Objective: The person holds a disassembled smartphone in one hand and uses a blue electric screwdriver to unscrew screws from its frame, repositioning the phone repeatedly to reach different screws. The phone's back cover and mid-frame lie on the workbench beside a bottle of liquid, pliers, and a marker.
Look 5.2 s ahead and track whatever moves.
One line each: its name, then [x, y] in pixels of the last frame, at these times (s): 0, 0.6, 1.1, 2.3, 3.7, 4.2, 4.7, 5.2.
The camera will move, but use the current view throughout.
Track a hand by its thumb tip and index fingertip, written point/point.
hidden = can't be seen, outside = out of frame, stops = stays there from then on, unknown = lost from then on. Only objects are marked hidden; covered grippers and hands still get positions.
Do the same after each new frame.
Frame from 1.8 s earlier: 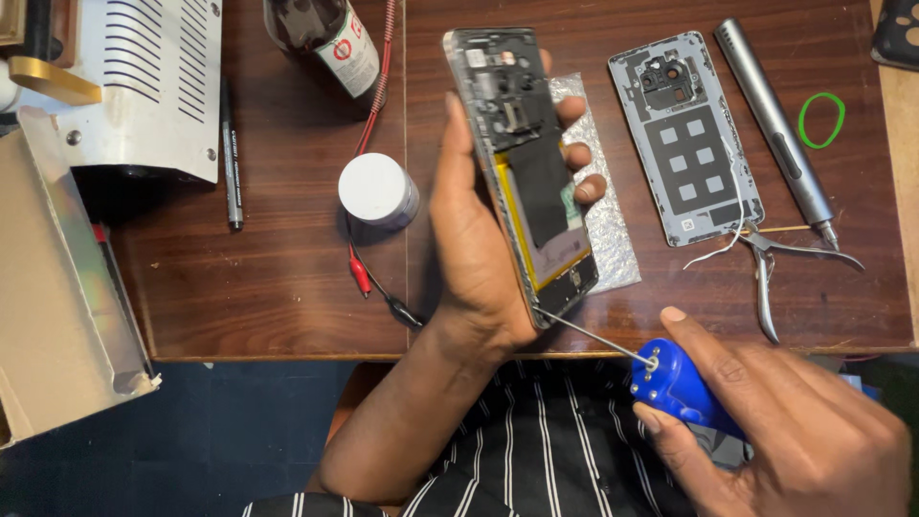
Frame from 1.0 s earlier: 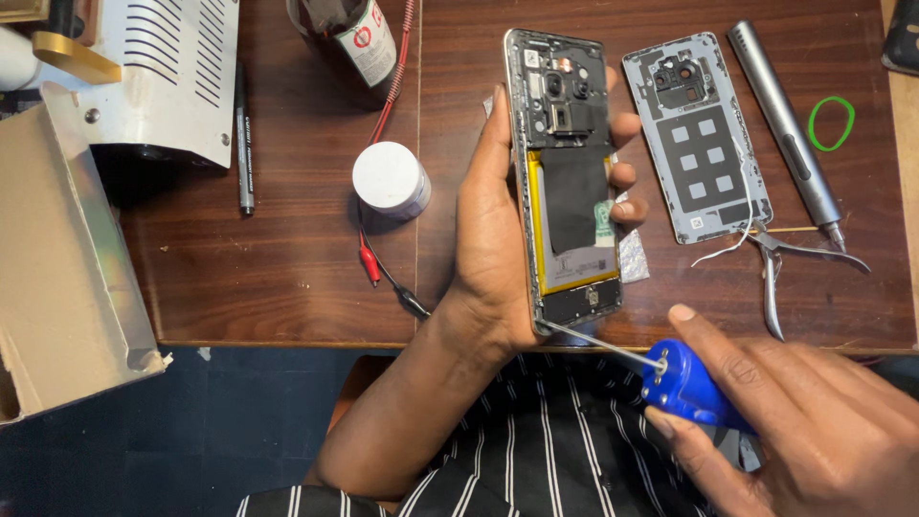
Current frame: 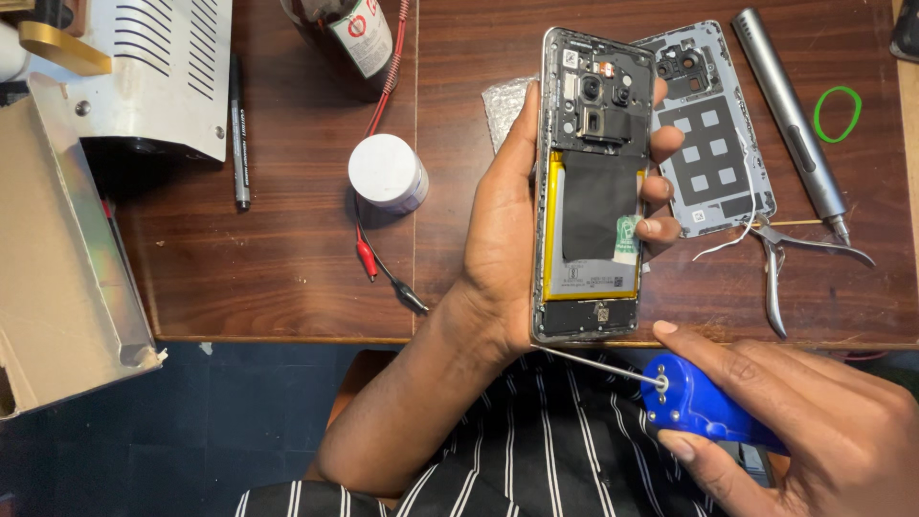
opened smartphone: [593, 187] [569, 182] [576, 181] [544, 185] [468, 175] [471, 174] [480, 177] [516, 204]
blue electric screwdriver: [699, 402] [705, 375] [712, 378] [694, 381] [658, 394] [660, 396] [665, 387] [637, 376]
left hand: [529, 90]/[654, 100] [491, 94]/[601, 90] [497, 95]/[609, 89] [455, 109]/[562, 73] [351, 156]/[428, 55] [359, 153]/[434, 55] [369, 154]/[447, 60] [406, 180]/[487, 88]
right hand: [663, 426]/[670, 319] [667, 397]/[692, 294] [679, 407]/[700, 302] [663, 403]/[691, 301] [618, 401]/[649, 325] [619, 404]/[652, 328] [623, 393]/[656, 319] [598, 387]/[635, 304]

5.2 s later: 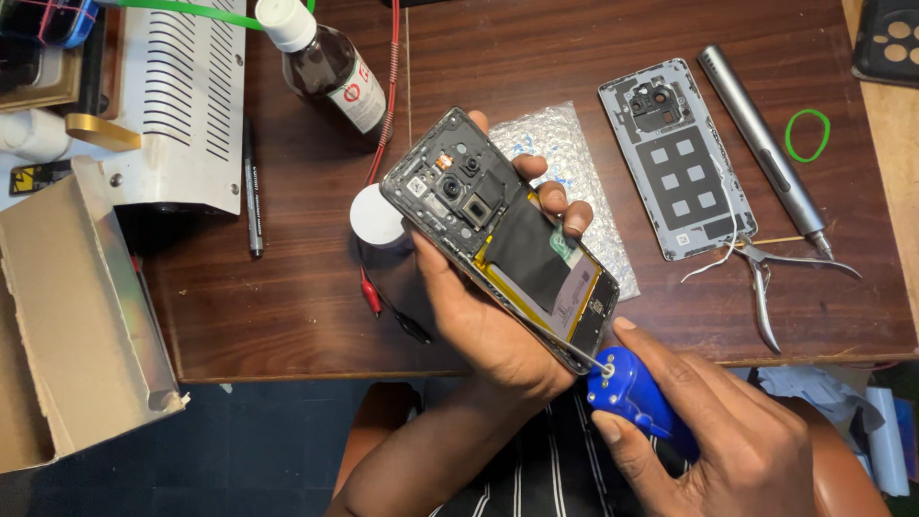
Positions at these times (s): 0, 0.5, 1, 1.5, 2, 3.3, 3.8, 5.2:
opened smartphone: [505, 240] [505, 244] [489, 236] [473, 227] [470, 227] [471, 224] [469, 226] [486, 231]
blue electric screwdriver: [636, 398] [632, 401] [640, 411] [663, 422] [654, 425] stops
left hand: [402, 225]/[471, 137] [404, 231]/[470, 142] [388, 230]/[451, 133] [365, 220]/[435, 124] [359, 223]/[431, 128] [364, 222]/[432, 132] [361, 231]/[430, 135] [381, 233]/[450, 138]
right hand: [599, 411]/[630, 327] [593, 413]/[623, 329] [603, 424]/[630, 344] [623, 435]/[649, 352] [617, 439]/[642, 355] [616, 431]/[645, 349] stops

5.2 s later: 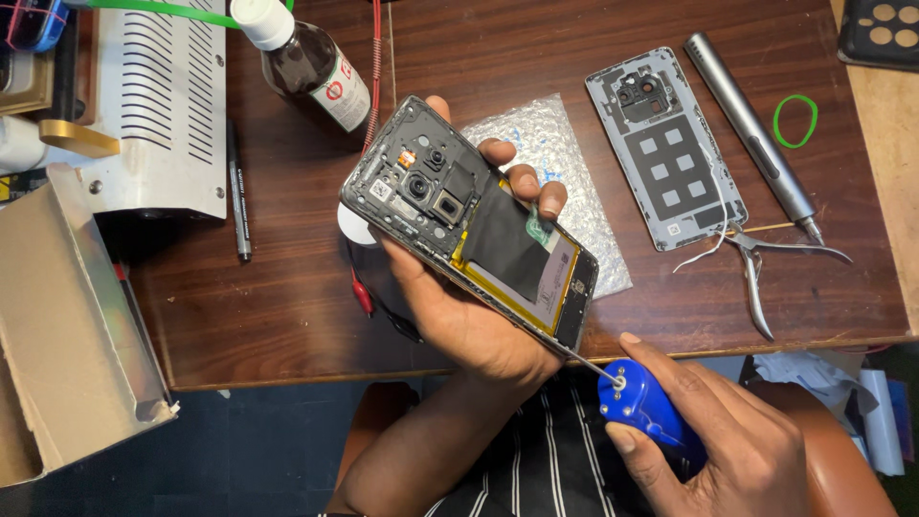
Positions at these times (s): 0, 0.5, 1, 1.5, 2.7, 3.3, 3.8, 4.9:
opened smartphone: [475, 227] [484, 233] [495, 240] [506, 248] [576, 360] [527, 366] [521, 368] [518, 370]
blue electric screwdriver: [646, 411] [642, 408] [640, 406] [638, 396] [761, 336] [715, 333] [726, 321] [725, 324]
left hand: [369, 232]/[436, 134] [381, 239]/[449, 144] [397, 246]/[460, 152] [411, 254]/[471, 154] [492, 260]/[622, 257] [477, 266]/[576, 245] [476, 268]/[577, 251] [476, 271]/[579, 260]
right hand: [609, 422]/[634, 342] [602, 419]/[628, 339] [600, 418]/[627, 340] [596, 409]/[628, 326] [711, 337]/[747, 257] [687, 354]/[700, 272] [697, 342]/[706, 256] [698, 343]/[700, 256]

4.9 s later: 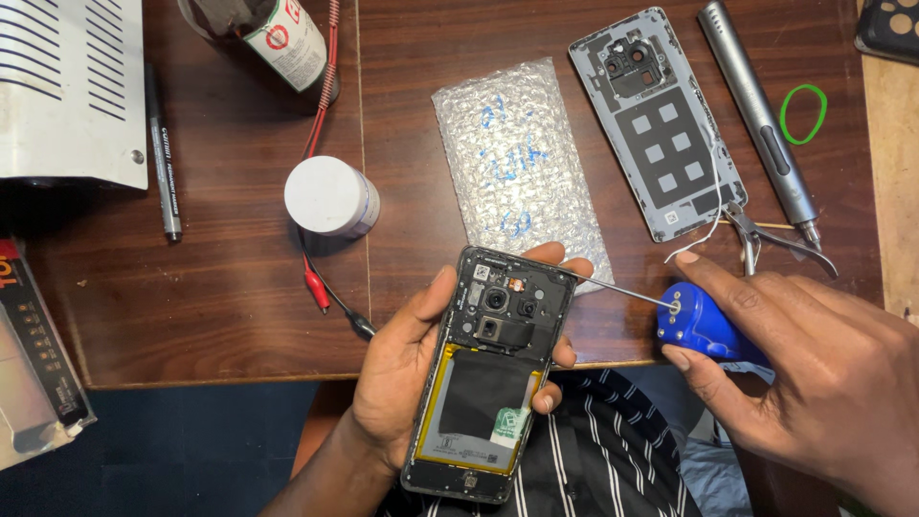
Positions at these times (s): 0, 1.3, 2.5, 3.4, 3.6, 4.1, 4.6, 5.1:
blue electric screwdriver: [707, 327] [692, 335] [685, 332] [683, 340] [701, 337] [688, 340] [693, 333] [685, 334]
right hand: [676, 345]/[688, 255] [664, 356]/[677, 265] [657, 358]/[665, 261] [655, 364]/[664, 271] [663, 359]/[677, 270] [659, 364]/[668, 271] [660, 355]/[673, 265] [653, 358]/[666, 270]

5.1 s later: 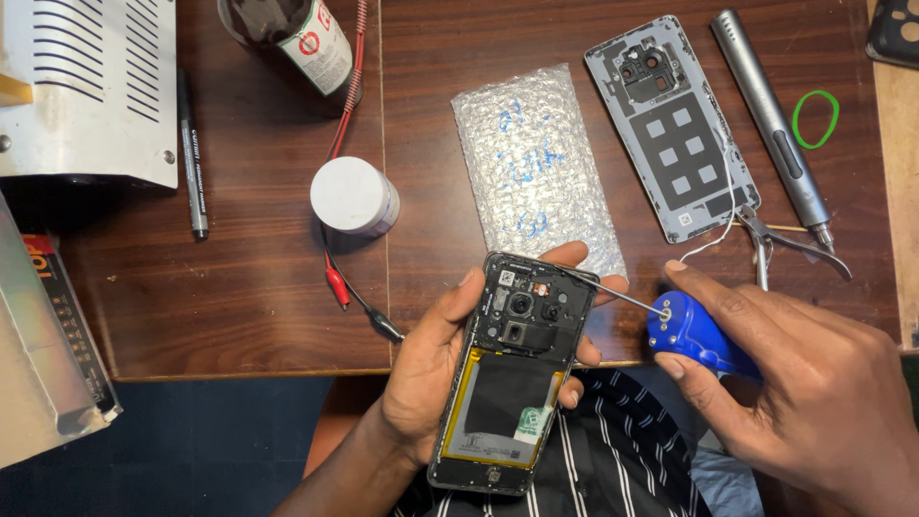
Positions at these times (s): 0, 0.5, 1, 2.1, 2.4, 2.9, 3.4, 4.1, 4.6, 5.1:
blue electric screwdriver: [698, 335] [692, 336] [688, 338] [673, 331] [671, 328] [668, 331] [691, 330] [693, 335] [681, 340] [681, 339]
right hand: [666, 359]/[679, 271] [663, 362]/[672, 266] [657, 361]/[669, 268] [645, 356]/[654, 263] [643, 353]/[652, 261] [639, 358]/[643, 267] [659, 356]/[670, 264] [657, 354]/[675, 261] [652, 366]/[667, 274] [649, 366]/[667, 277]

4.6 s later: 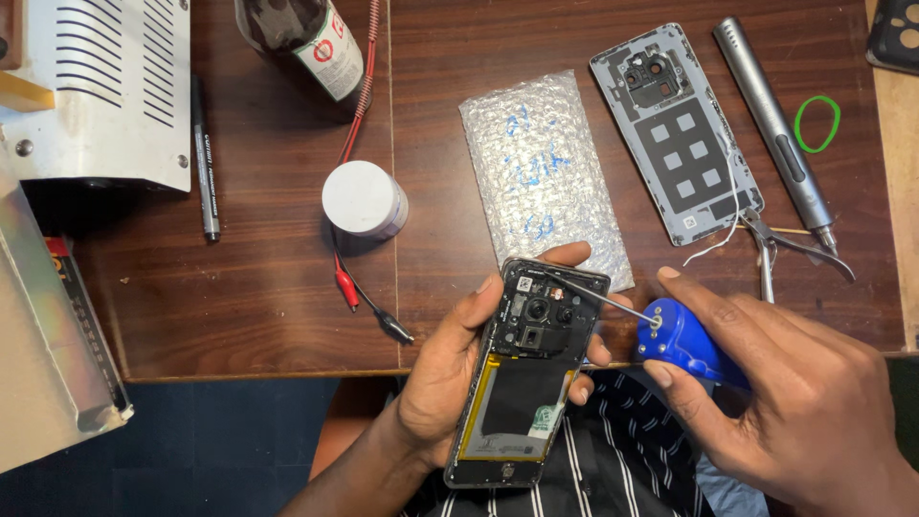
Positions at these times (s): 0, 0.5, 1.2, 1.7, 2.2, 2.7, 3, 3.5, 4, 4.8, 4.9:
blue electric screwdriver: [686, 342] [686, 341] [681, 342] [681, 340] [675, 339] [671, 341] [671, 339] [670, 337] [670, 337] [661, 346] [664, 344]
right hand: [657, 368]/[672, 276] [654, 368]/[671, 280] [650, 369]/[668, 280] [650, 366]/[668, 275] [644, 365]/[660, 279] [639, 363]/[654, 281] [638, 363]/[653, 280] [636, 361]/[648, 277] [636, 360]/[647, 277] [635, 371]/[643, 282] [635, 371]/[644, 283]

